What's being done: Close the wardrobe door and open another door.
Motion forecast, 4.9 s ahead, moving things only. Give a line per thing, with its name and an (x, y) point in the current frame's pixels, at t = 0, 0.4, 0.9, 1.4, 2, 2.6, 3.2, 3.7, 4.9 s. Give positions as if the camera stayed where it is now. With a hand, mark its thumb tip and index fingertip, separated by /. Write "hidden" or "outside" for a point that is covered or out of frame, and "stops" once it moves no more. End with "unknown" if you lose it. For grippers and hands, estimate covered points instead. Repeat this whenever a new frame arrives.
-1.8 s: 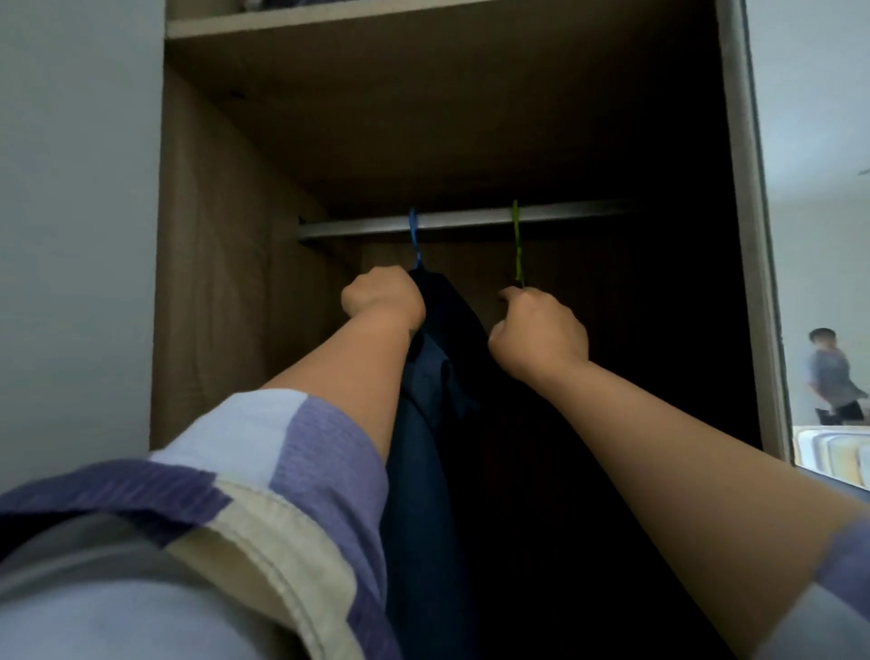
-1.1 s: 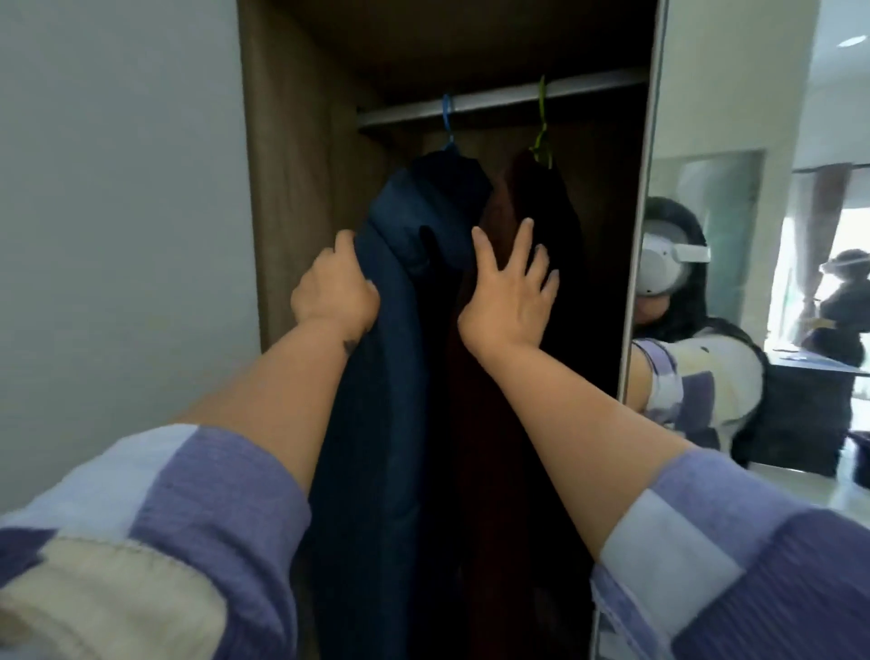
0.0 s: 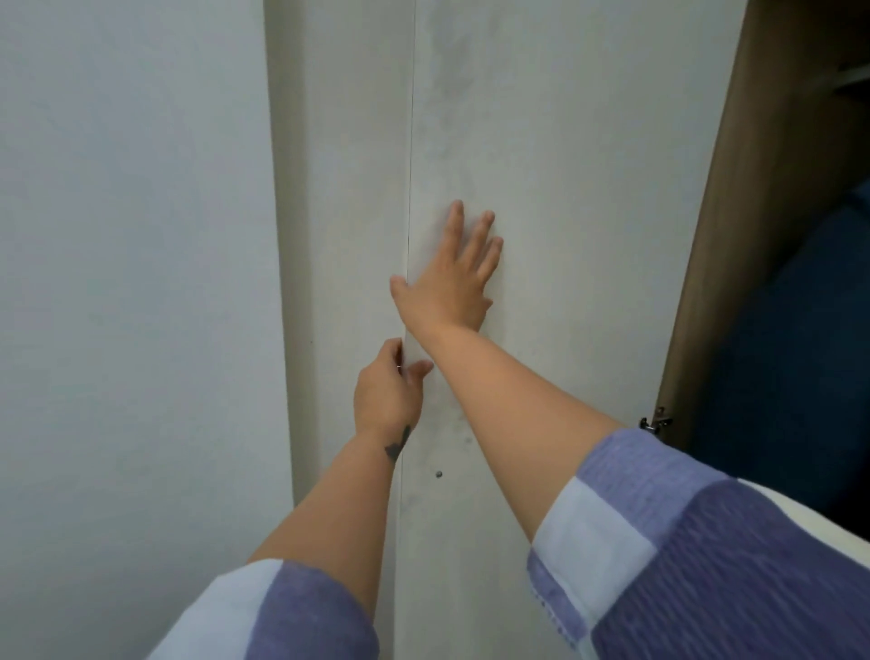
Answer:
white wardrobe door: (544, 340) (590, 369) (863, 446) outside (845, 440) outside stops
left hand: (415, 350)/(413, 360) (487, 401)/(463, 407) outside outside outside unknown
right hand: (396, 274)/(463, 202) (464, 301)/(541, 200) outside outside outside unknown

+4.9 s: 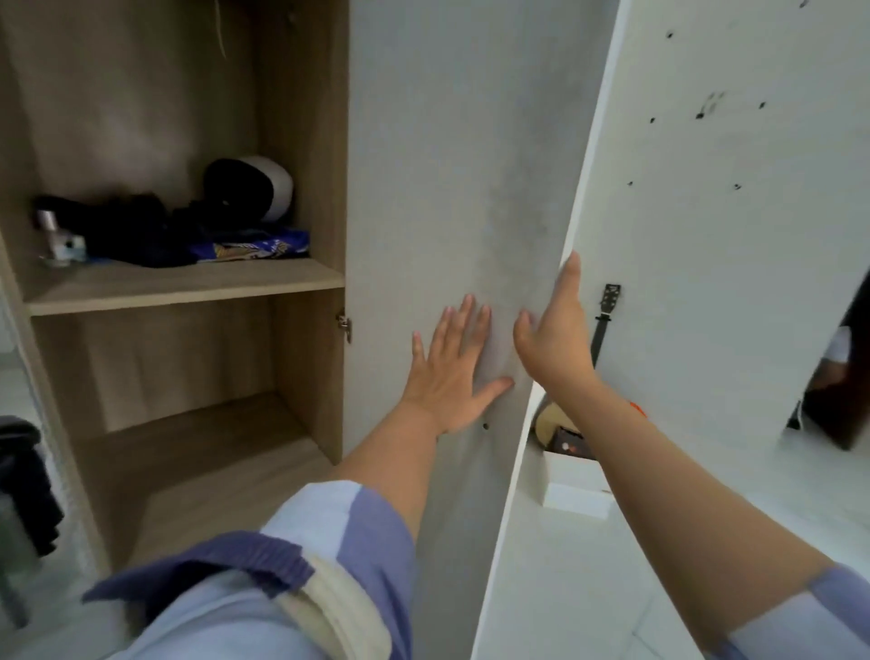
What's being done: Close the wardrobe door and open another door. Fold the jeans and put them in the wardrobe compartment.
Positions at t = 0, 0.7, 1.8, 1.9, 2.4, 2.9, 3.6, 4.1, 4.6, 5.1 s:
white wardrobe door: (455, 299) (469, 288) (434, 410) (434, 410) hidden hidden hidden hidden hidden hidden
left hand: (510, 376)/(483, 302) (505, 340)/(507, 262) (159, 520)/(142, 475) outside unknown
right hand: (528, 308)/(577, 249) (547, 319)/(578, 225) (259, 460)/(222, 418) (170, 534)/(114, 496) unknown

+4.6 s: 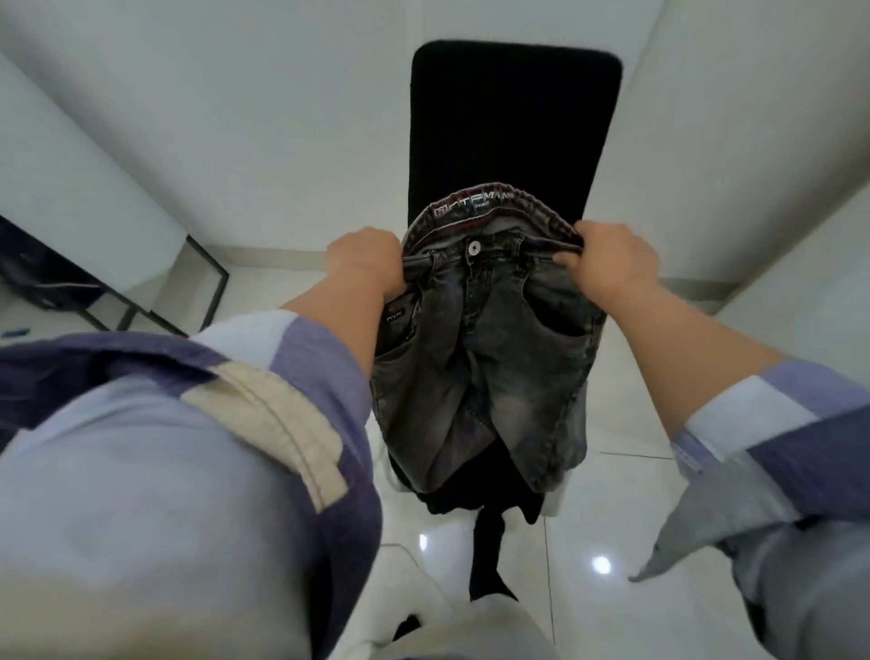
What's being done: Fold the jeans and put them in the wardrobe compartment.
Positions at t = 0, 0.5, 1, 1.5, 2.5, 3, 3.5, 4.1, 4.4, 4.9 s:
dark gray jeans: (478, 361) (685, 381) outside hidden hidden hidden hidden (470, 120) (462, 228) (460, 383)
left hand: (395, 280)/(386, 262) (515, 203)/(500, 172) outside unknown
right hand: (558, 250)/(575, 246) outside unknown

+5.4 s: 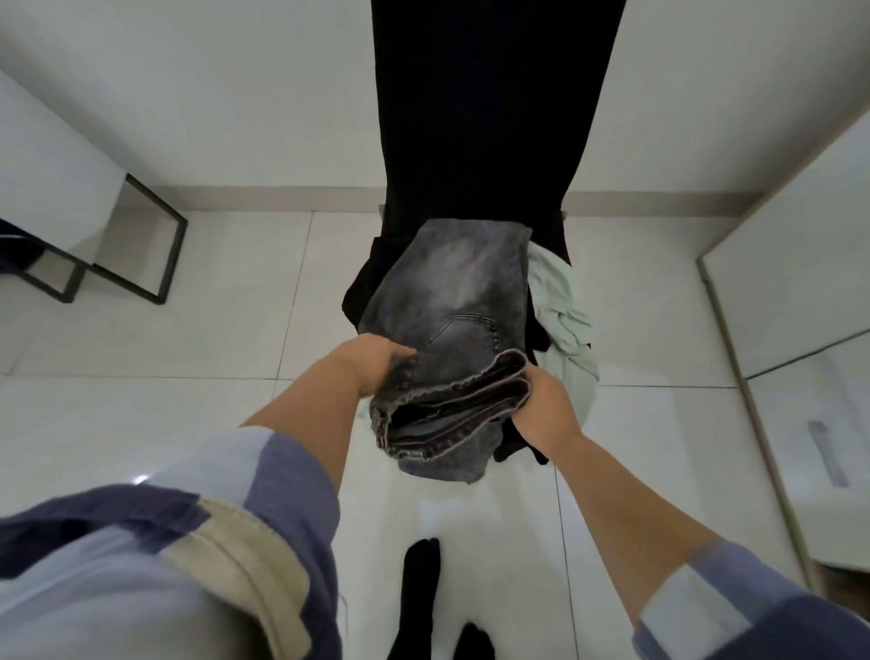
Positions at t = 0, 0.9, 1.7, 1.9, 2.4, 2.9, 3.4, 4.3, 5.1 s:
dark gray jeans: (451, 333) (460, 340) (471, 353) (471, 341) (496, 153) (472, 265) (473, 287) (479, 294) (563, 230)
left hand: (384, 366)/(418, 348) (433, 341)/(387, 324) (449, 335)/(424, 347) (448, 265)/(410, 270) (446, 13)/(417, 30) (432, 250)/(407, 262) (437, 272)/(413, 246) (463, 288)/(442, 248) (511, 171)/(480, 205)
right hand: (508, 394)/(495, 388) (495, 328)/(508, 344) (528, 326)/(555, 321) (542, 284)/(560, 247) (576, 129)/(594, 83) (531, 320)/(524, 287) (535, 295)/(543, 264) (508, 293)/(529, 266) (658, 223)/(638, 268)

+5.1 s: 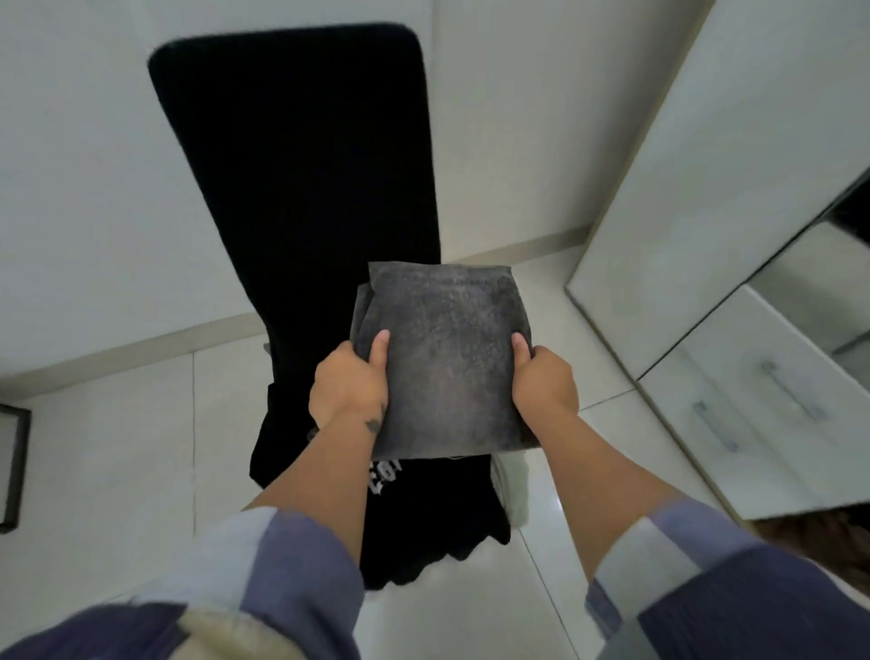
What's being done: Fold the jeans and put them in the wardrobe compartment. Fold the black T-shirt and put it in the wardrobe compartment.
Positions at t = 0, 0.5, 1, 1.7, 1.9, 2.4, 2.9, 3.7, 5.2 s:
dark gray jeans: (446, 361) (863, 268) outside outside outside outside outside outside hidden
left hand: (382, 327)/(363, 362) (804, 168)/(702, 224) outside outside outside outside outside outside (709, 485)/(672, 403)
right hand: (521, 332)/(520, 366) outside unknown

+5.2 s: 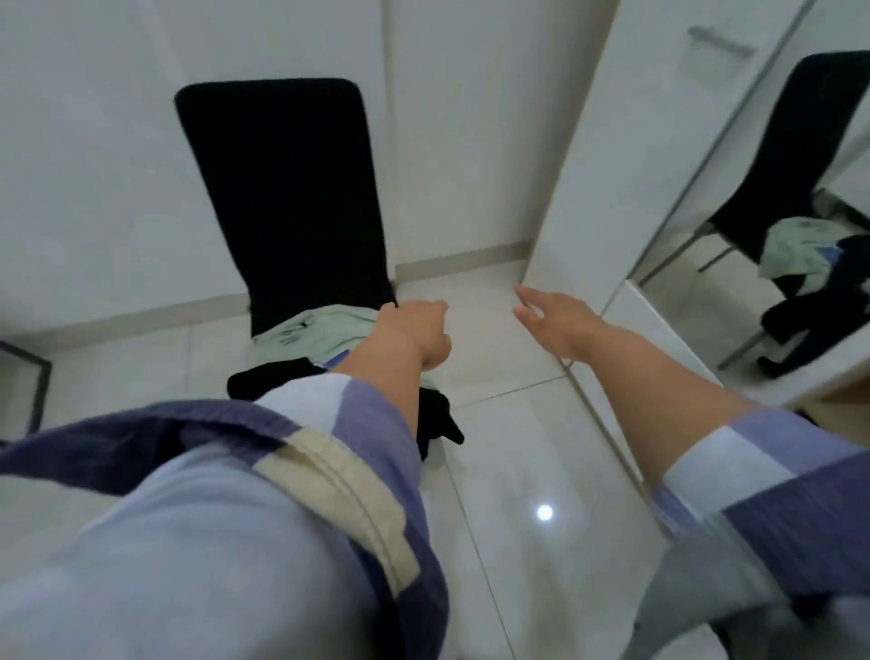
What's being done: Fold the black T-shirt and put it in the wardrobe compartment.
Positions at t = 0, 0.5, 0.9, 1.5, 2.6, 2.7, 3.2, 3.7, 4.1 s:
black printed T-shirt: (424, 415) (424, 415) (303, 399) (316, 404) (221, 236) (213, 192) (195, 126) (132, 162) (55, 131)
left hand: (444, 330)/(444, 298) (262, 386)/(264, 355) (273, 383)/(275, 360) (286, 377)/(291, 373) outside/(183, 5) outside outside outside outside
right hand: (516, 305)/(518, 284) (330, 369)/(332, 346) (324, 376)/(320, 356) (333, 381)/(340, 375) (311, 112)/(320, 109) (322, 90)/(325, 82) outside outside outside

